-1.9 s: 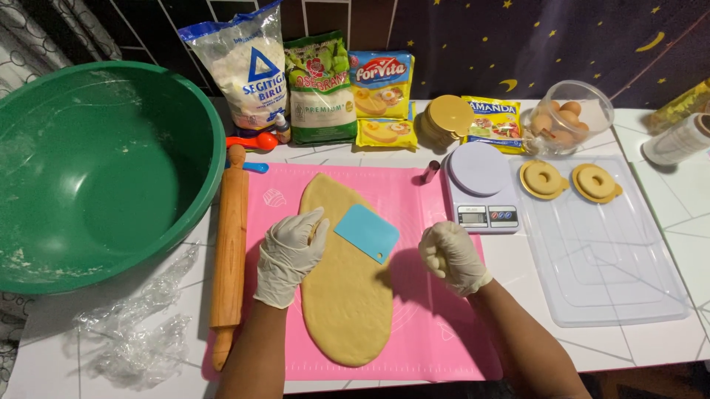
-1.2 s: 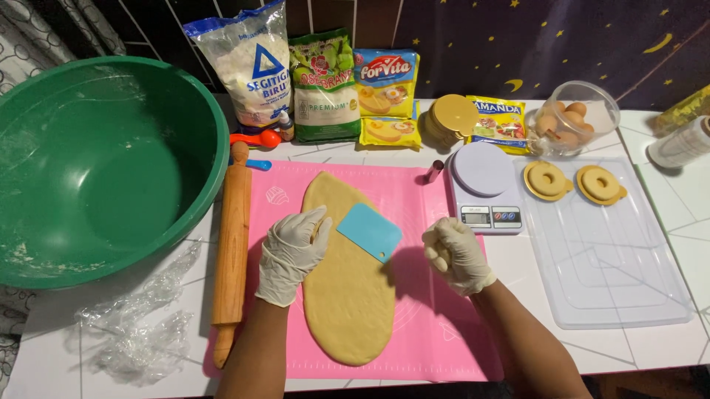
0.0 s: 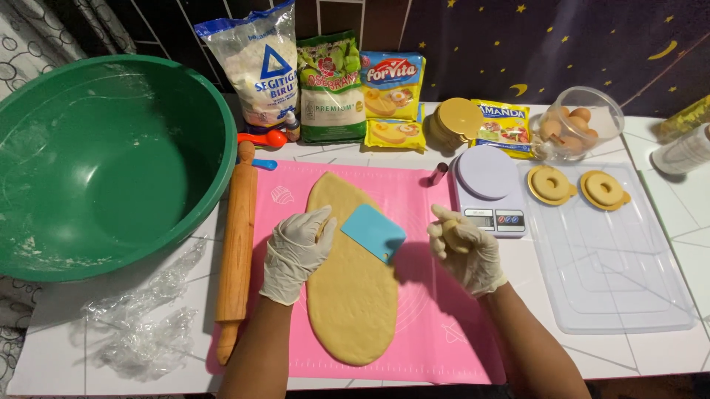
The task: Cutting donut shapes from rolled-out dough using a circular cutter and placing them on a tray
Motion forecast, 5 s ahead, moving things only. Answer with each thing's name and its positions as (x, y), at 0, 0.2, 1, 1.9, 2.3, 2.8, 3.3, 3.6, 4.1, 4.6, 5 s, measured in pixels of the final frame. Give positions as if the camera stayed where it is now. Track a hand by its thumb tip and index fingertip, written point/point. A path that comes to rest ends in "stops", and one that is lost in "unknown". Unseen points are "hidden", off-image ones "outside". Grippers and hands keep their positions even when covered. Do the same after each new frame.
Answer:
small dough ball: (453, 234) hidden hidden (435, 250) (445, 245) (454, 252) (435, 236) (445, 239) (437, 239) (444, 238) (449, 237)
right hand: (452, 232)/(430, 210) (451, 230)/(446, 241) (434, 240)/(448, 257) (426, 265)/(422, 235) (434, 252)/(430, 239) (436, 243)/(424, 226) (433, 250)/(425, 210) (443, 239)/(430, 227) (439, 243)/(425, 219) (447, 232)/(445, 244) (441, 238)/(430, 224)

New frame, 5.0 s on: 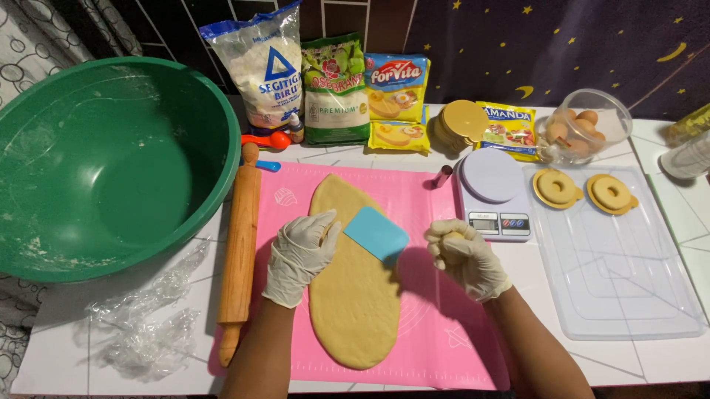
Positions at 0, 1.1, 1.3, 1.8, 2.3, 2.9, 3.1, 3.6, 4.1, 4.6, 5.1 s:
small dough ball: (453, 241) (436, 241) (452, 240) (453, 243) (448, 243) (443, 243) (442, 243) (451, 247) (460, 252) (446, 237) (447, 237)
right hand: (445, 241)/(434, 228) (435, 250)/(424, 222) (443, 247)/(434, 232) (440, 249)/(436, 233) (444, 238)/(444, 232) (463, 231)/(468, 254) (446, 253)/(434, 222) (456, 245)/(458, 260) (454, 238)/(444, 225) (443, 248)/(431, 213) (450, 240)/(453, 248)

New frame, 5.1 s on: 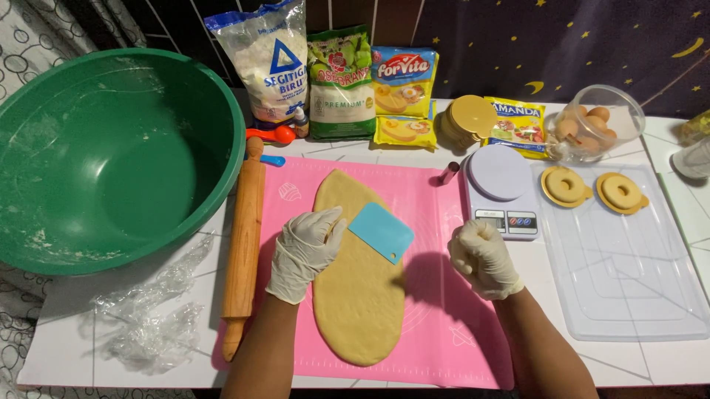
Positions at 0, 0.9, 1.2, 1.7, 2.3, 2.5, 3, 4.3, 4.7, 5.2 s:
small dough ball: (454, 235) (456, 236) (463, 256) (463, 253) (462, 250) (462, 249) (461, 244) (451, 246) (459, 251) (447, 237)
right hand: (457, 238)/(459, 247) (458, 238)/(443, 219) (459, 234)/(453, 242) (460, 231)/(449, 222) (450, 242)/(437, 217) (457, 238)/(450, 247) (459, 231)/(439, 223) (459, 223)/(427, 223) (470, 220)/(456, 238) (452, 229)/(433, 205)

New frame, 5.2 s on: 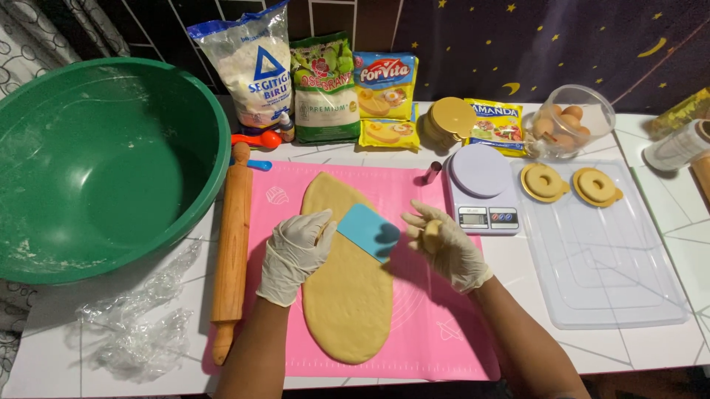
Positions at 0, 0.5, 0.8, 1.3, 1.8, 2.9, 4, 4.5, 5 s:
small dough ball: (432, 233) (440, 237) (439, 245) (420, 229) hidden (431, 234) hidden (434, 243) (441, 242)
left hand: (335, 225)/(334, 214) (335, 225)/(333, 213) (336, 224)/(332, 213) (335, 226)/(332, 214) (336, 225)/(333, 214) (336, 225)/(333, 214) (329, 228)/(320, 211) stops
right hand: (436, 224)/(417, 202) (431, 230)/(417, 215) (442, 221)/(418, 216) (416, 235)/(404, 210) (430, 207)/(416, 220) (433, 216)/(425, 198) (430, 217)/(419, 204) (448, 209)/(427, 216) (457, 205)/(436, 222)

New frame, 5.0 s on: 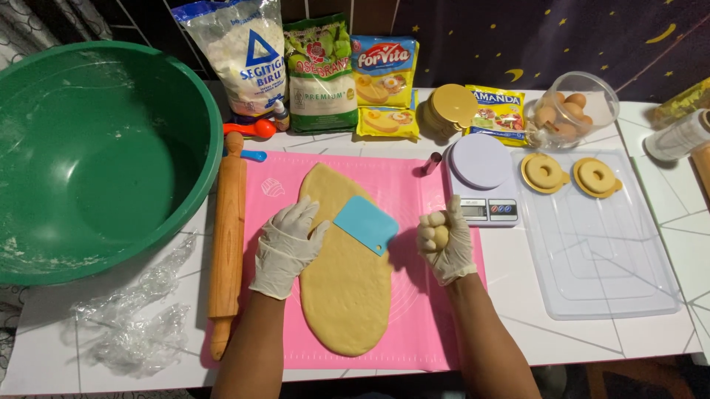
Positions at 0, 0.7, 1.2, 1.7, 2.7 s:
small dough ball: (440, 236) (441, 238) (442, 239) (442, 230) (423, 215)
right hand: (457, 199)/(435, 215) (425, 217)/(420, 199) (449, 202)/(442, 226) (461, 202)/(437, 205) (440, 208)/(422, 191)

